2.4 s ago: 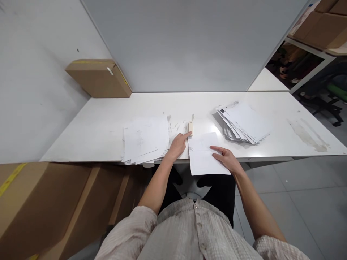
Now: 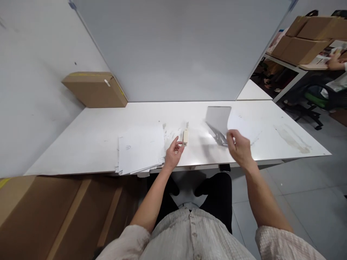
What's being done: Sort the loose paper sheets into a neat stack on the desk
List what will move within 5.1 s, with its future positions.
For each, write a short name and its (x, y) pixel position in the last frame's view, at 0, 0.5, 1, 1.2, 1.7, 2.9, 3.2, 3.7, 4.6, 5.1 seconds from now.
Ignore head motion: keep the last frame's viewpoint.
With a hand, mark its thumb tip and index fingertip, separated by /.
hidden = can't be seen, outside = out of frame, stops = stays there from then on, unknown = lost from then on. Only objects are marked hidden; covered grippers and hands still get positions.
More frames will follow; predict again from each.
white paper sheet with dark edge: (225, 123) (189, 150) (190, 151) (190, 149) (191, 150) hidden hidden hidden hidden hidden
printed form sheet: hidden (233, 124) (231, 125) (234, 121) (220, 136) (196, 136) (194, 139) (193, 141) (194, 140) (196, 152)
left hand: (183, 147)/(180, 136) (181, 148)/(181, 144) (181, 148)/(181, 143) (181, 148)/(182, 144) (181, 147)/(183, 146) (181, 141)/(182, 132) (181, 142)/(181, 136) (178, 139)/(182, 134) (180, 141)/(184, 138) (182, 145)/(185, 146)
right hand: (228, 135)/(224, 136) (232, 130)/(235, 125) (239, 128)/(238, 128) (246, 126)/(242, 128) (223, 136)/(222, 138) (212, 138)/(213, 135) (205, 141)/(204, 137) (205, 140)/(205, 140) (205, 140)/(206, 141) (207, 157)/(206, 155)

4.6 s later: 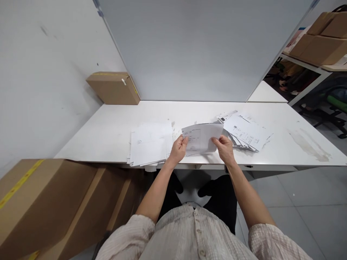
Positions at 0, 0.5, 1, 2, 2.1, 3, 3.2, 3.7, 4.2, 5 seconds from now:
printed form sheet: (202, 138) (203, 151) (209, 162) (208, 158) (212, 159) (149, 141) stops
white paper sheet with printed table: (247, 131) (247, 131) (247, 131) (247, 131) (247, 131) (247, 131) (247, 131) (242, 128) (209, 160) (201, 155)
left hand: (188, 138)/(192, 135) (190, 143)/(192, 143) (187, 143)/(190, 135) (185, 145)/(194, 139) (185, 145)/(194, 138) (186, 143)/(189, 141) (186, 146)/(193, 137) (185, 146)/(192, 137) (194, 153)/(196, 150) (195, 150)/(196, 149)
right hand: (213, 139)/(213, 140) (213, 156)/(213, 154) (218, 166)/(217, 163) (216, 162)/(215, 160) (222, 164)/(222, 162) (175, 139)/(177, 136) (224, 131)/(229, 124) (237, 129)/(234, 130) (219, 148)/(215, 157) (248, 131)/(244, 134)

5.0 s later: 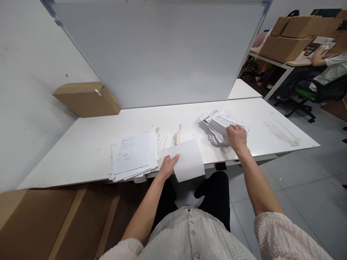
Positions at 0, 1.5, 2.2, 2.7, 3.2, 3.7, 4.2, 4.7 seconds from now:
white paper sheet with text and blank back: (229, 123) (191, 147) (190, 147) (189, 144) (196, 178) (195, 167) (195, 161) (196, 160)
left hand: (180, 155)/(182, 153) (178, 148)/(181, 146) (179, 148)/(182, 143) (177, 147)/(180, 142) (184, 168)/(185, 165) (176, 151)/(176, 143) (176, 149)/(181, 142) (173, 152)/(180, 143)
right hand: (227, 129)/(225, 132) (207, 145)/(207, 144) (203, 146)/(202, 145) (202, 146)/(202, 145) (206, 180)/(206, 178) (204, 171)/(204, 169) (202, 166)/(202, 164) (202, 165)/(203, 164)

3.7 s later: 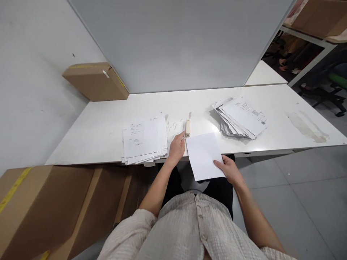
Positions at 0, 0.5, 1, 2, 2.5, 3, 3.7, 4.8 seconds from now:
white paper sheet with text and blank back: (205, 156) (205, 151) (205, 150) (167, 142) (146, 138) stops
white paper sheet with small print: (245, 116) (245, 116) (245, 116) (245, 116) (245, 116) (240, 113) (200, 148) (189, 148)
blank white paper sheet: hidden hidden hidden hidden hidden hidden (247, 115) (216, 137)
left hand: (186, 139)/(186, 131) (185, 137)/(191, 130) (182, 139)/(190, 132) (184, 139)/(190, 132) (182, 139)/(190, 130) (182, 139)/(189, 129) (190, 141)/(191, 138) (187, 140)/(189, 137)

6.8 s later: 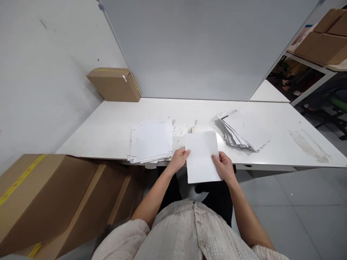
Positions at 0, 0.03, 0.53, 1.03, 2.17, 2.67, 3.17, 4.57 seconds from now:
blank white paper sheet: (202, 157) (203, 161) (207, 162) (207, 159) (208, 158) (170, 142) (154, 140) (154, 140)
right hand: (213, 156)/(213, 155) (213, 158)/(213, 156) (216, 162)/(217, 156) (216, 159)/(217, 153) (218, 158)/(220, 153) (182, 138)/(184, 131) (184, 136)/(186, 131) (251, 128)/(249, 129)

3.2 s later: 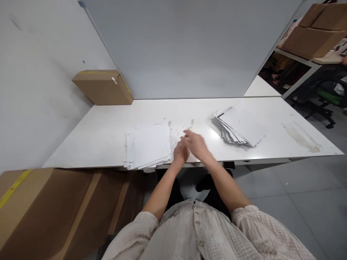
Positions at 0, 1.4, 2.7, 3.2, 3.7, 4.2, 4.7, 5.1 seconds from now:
white paper sheets with title text: (244, 124) (238, 123) (210, 156) (205, 155) (206, 149) (205, 143) (201, 155) (201, 165)
left hand: (186, 145)/(190, 137) (185, 146)/(190, 136) (195, 147)/(197, 149) (191, 146)/(196, 146) (192, 145)/(195, 141) (191, 146)/(192, 140) (189, 145)/(191, 145) (187, 145)/(187, 147)
right hand: (182, 137)/(183, 132) (248, 125)/(246, 125) (220, 147)/(220, 148) (215, 148)/(218, 154) (218, 145)/(218, 140) (214, 145)/(214, 144) (212, 152)/(212, 152) (211, 159)/(211, 160)

